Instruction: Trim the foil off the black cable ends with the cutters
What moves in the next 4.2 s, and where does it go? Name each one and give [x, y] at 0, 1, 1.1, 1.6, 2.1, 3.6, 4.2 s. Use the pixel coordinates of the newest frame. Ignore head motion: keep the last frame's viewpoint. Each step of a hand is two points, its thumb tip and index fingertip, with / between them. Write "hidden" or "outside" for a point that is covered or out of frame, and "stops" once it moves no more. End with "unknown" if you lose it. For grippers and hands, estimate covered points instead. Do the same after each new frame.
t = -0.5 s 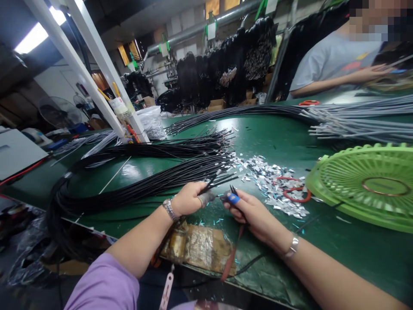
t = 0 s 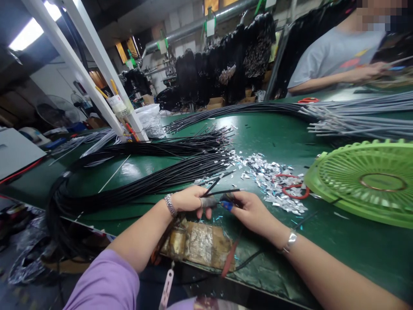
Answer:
small cutters with red strap: [231, 201] [233, 198] [233, 197] [232, 197] [230, 195] [224, 197] [222, 200]
small bunch of black cables: [205, 194] [206, 189] [206, 189] [208, 194] [202, 182] [207, 190] [206, 188]
left hand: [222, 204]/[211, 210] [222, 201]/[213, 202] [222, 201]/[213, 201] [221, 202]/[210, 204] [217, 186]/[208, 192] [207, 195]/[208, 195] [206, 193]/[207, 193]
right hand: [224, 203]/[222, 207] [224, 196]/[223, 200] [223, 197]/[223, 201] [224, 199]/[225, 197] [227, 196]/[224, 199] [220, 199]/[222, 207] [218, 202]/[221, 209]

